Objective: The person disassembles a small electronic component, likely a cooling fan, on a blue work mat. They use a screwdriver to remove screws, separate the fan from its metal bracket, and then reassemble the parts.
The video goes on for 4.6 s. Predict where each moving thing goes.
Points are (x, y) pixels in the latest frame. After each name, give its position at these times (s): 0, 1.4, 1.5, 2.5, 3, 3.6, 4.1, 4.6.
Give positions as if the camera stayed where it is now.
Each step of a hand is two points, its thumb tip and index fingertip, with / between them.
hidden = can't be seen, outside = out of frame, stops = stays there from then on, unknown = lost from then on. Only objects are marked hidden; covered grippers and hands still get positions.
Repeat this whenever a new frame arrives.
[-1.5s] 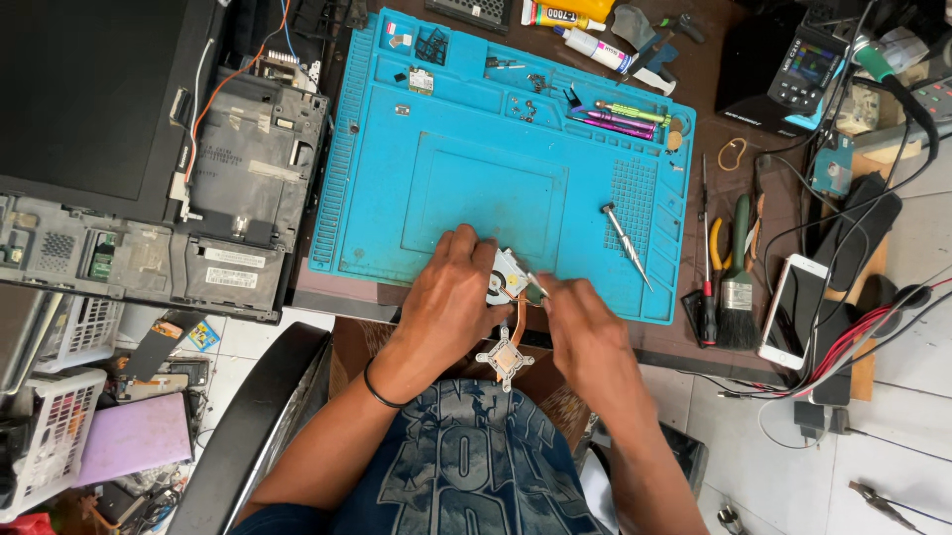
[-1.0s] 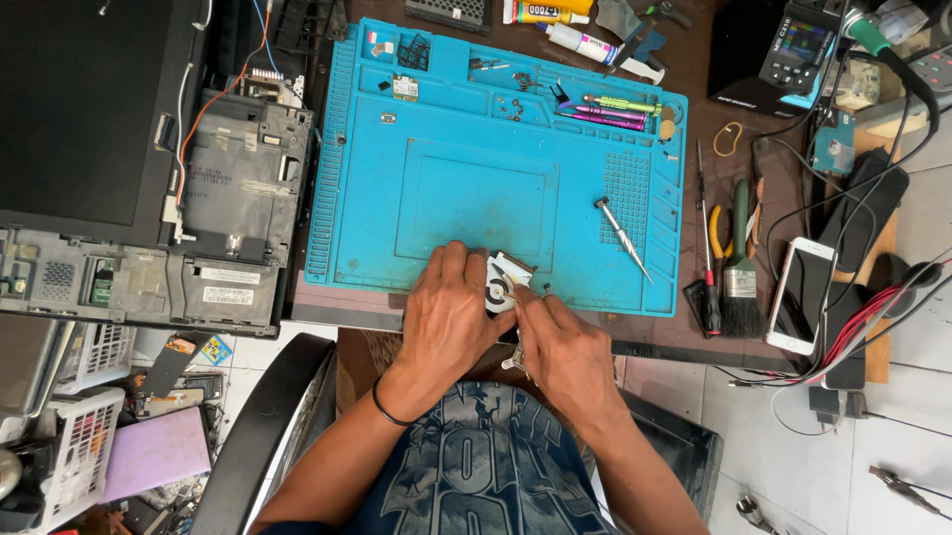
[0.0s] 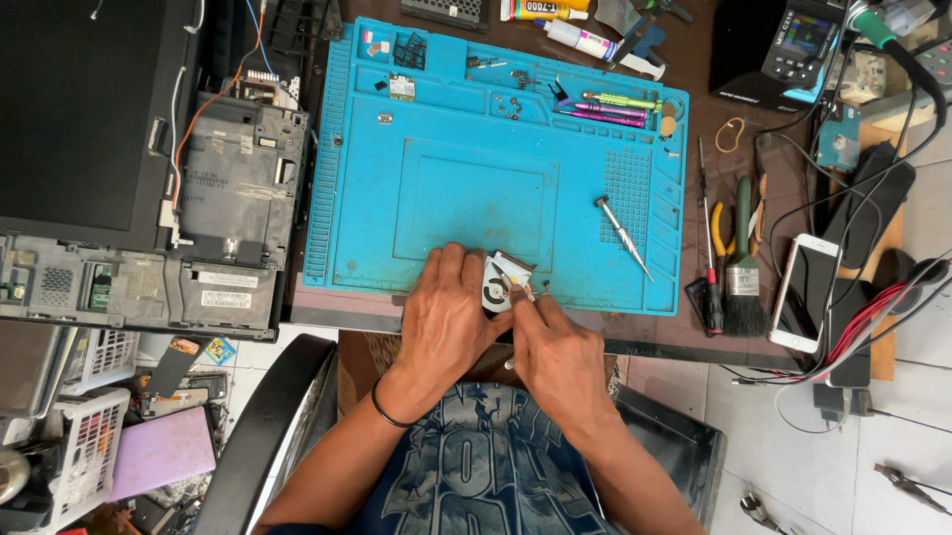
slim metal hand tool with dark tip: (509, 284) (519, 288) (519, 287) (541, 295) (542, 295) (548, 299) (534, 296) (541, 278)
right hand: (521, 320)/(508, 297) (539, 326)/(529, 315) (541, 325)/(530, 315) (563, 315)/(545, 310) (561, 312)/(549, 311) (561, 316)/(548, 303) (536, 291)/(526, 282) (533, 277)/(539, 277)

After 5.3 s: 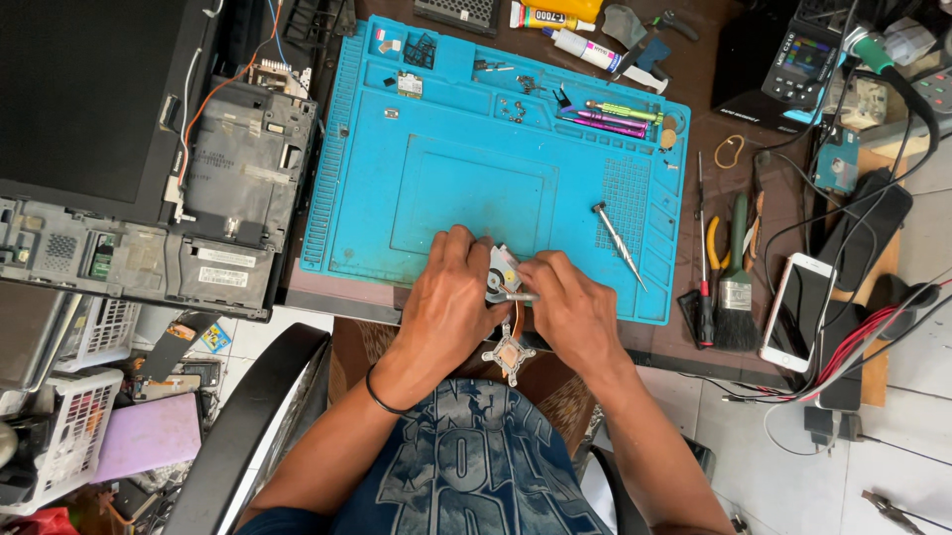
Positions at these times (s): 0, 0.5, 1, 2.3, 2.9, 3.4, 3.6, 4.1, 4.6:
slim metal hand tool with dark tip: (524, 296) (545, 273) (539, 274) (546, 299) (541, 291) (528, 306) (524, 302) (533, 294) (524, 287)

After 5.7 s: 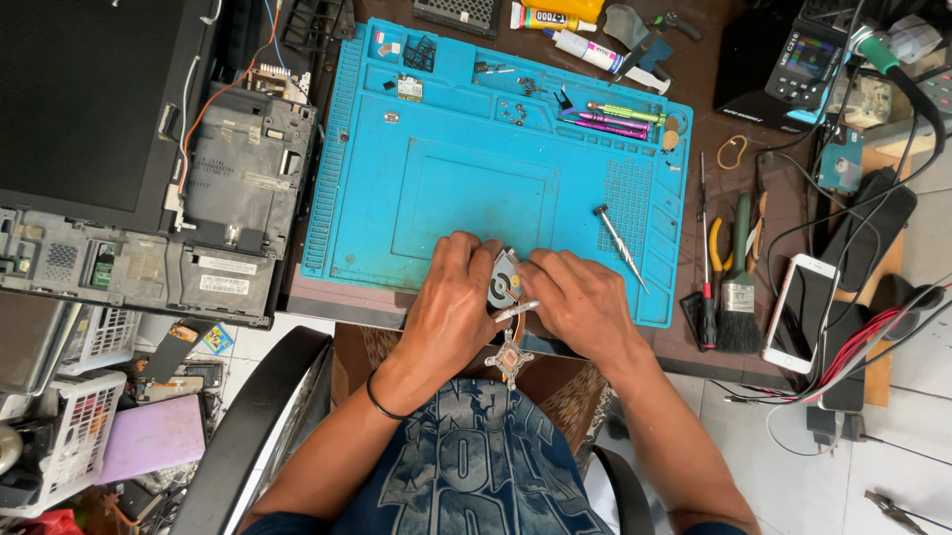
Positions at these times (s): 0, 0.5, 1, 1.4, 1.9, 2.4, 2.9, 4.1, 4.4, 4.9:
slim metal hand tool with dark tip: (518, 309) (551, 291) (525, 298) (547, 283) (520, 296) (538, 291) (549, 267) (521, 312) (545, 295) (528, 308)

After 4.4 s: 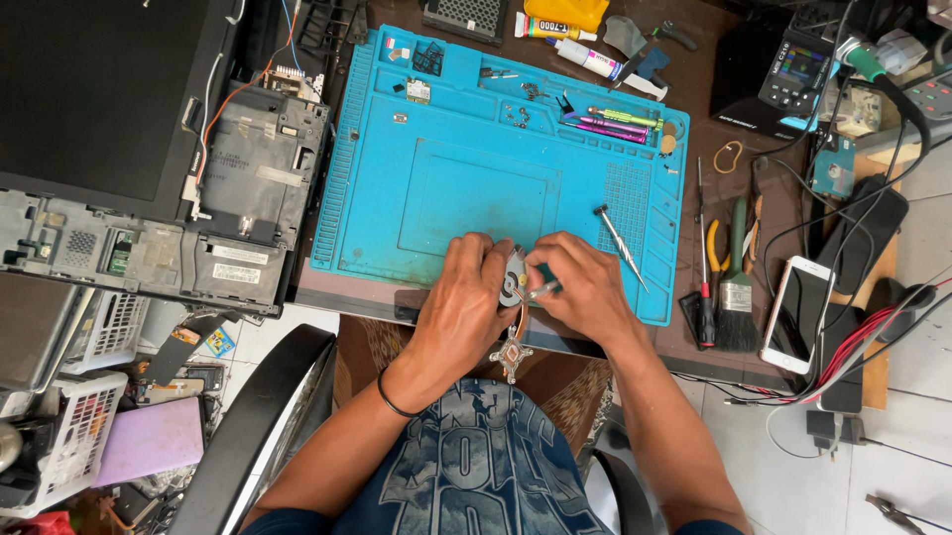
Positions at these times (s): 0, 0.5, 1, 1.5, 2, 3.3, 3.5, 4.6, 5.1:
cooling fan with copper heat pipe and bracket: (515, 281) (515, 281) (514, 280) (514, 280) (514, 280) (514, 281) (516, 281) (483, 254) (476, 252)
slim metal hand tool with dark tip: (546, 288) (530, 300) (544, 284) (524, 298) (551, 266) (523, 300) (543, 292) hidden (541, 297)
left hand: (505, 308)/(506, 244) (503, 312)/(506, 245) (506, 307)/(504, 244) (506, 306)/(505, 243) (506, 306)/(503, 243) (505, 310)/(508, 243) (507, 308)/(507, 243) (505, 278)/(450, 237) (503, 273)/(439, 243)
right hand: (529, 263)/(530, 264) (529, 264)/(526, 264) (526, 263)/(527, 263) (526, 263)/(525, 264) (532, 262)/(531, 262) (527, 262)/(534, 266) (528, 257)/(530, 258) (531, 331)/(554, 264) (507, 318)/(535, 254)

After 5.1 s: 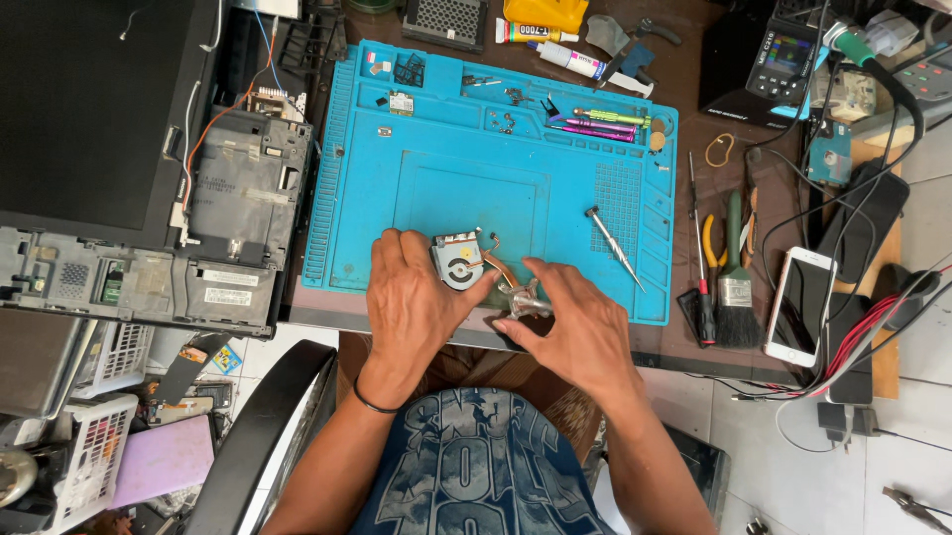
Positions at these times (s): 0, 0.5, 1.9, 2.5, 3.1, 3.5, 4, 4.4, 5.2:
cooling fan with copper heat pipe and bracket: (464, 262) (487, 250) (479, 241) (474, 240) stops
slim metal hand tool with dark tip: (533, 303) (562, 223) (518, 267) (508, 264) (511, 268) (509, 263) stops
left hand: (493, 281)/(427, 255) (470, 307)/(445, 268) (469, 285)/(494, 206) (467, 285)/(489, 204) stops
right hand: (499, 327)/(524, 260) (547, 256)/(542, 207) (505, 269)/(483, 263) (506, 270)/(480, 267) (510, 272)/(478, 268) (503, 267)/(477, 265) (502, 269)/(481, 271) stops

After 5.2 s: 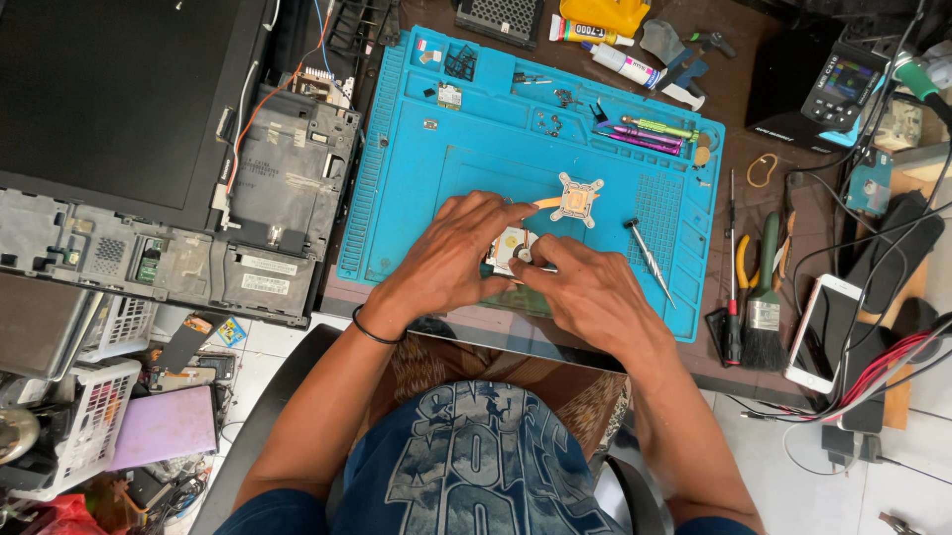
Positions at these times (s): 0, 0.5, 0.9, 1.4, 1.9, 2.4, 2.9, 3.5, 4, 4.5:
cooling fan with copper heat pipe and bracket: (515, 245) (514, 246) (522, 242) (555, 255) (537, 243) (535, 239) (543, 247) (538, 244) (529, 239) (534, 263)
slim metal hand tool with dark tip: (546, 270) (547, 271) (572, 257) (607, 253) (624, 239) (586, 232) (594, 225) (615, 234) (602, 275) (582, 279)
left hand: (507, 290)/(535, 213) (507, 290)/(534, 211) (517, 281)/(536, 205) (554, 278)/(485, 161) (540, 251)/(517, 223) (536, 262)/(519, 237) (546, 277)/(535, 263) (534, 269)/(509, 244) (492, 232)/(486, 195) (524, 239)/(513, 198)
right hand: (547, 276)/(526, 283) (548, 277)/(523, 284) (559, 264)/(560, 232) (572, 255)/(573, 242) (584, 232)/(583, 216) (551, 236)/(553, 236) (554, 243)/(556, 237) (564, 260)/(562, 243) (573, 253)/(570, 246) (559, 270)/(555, 243)

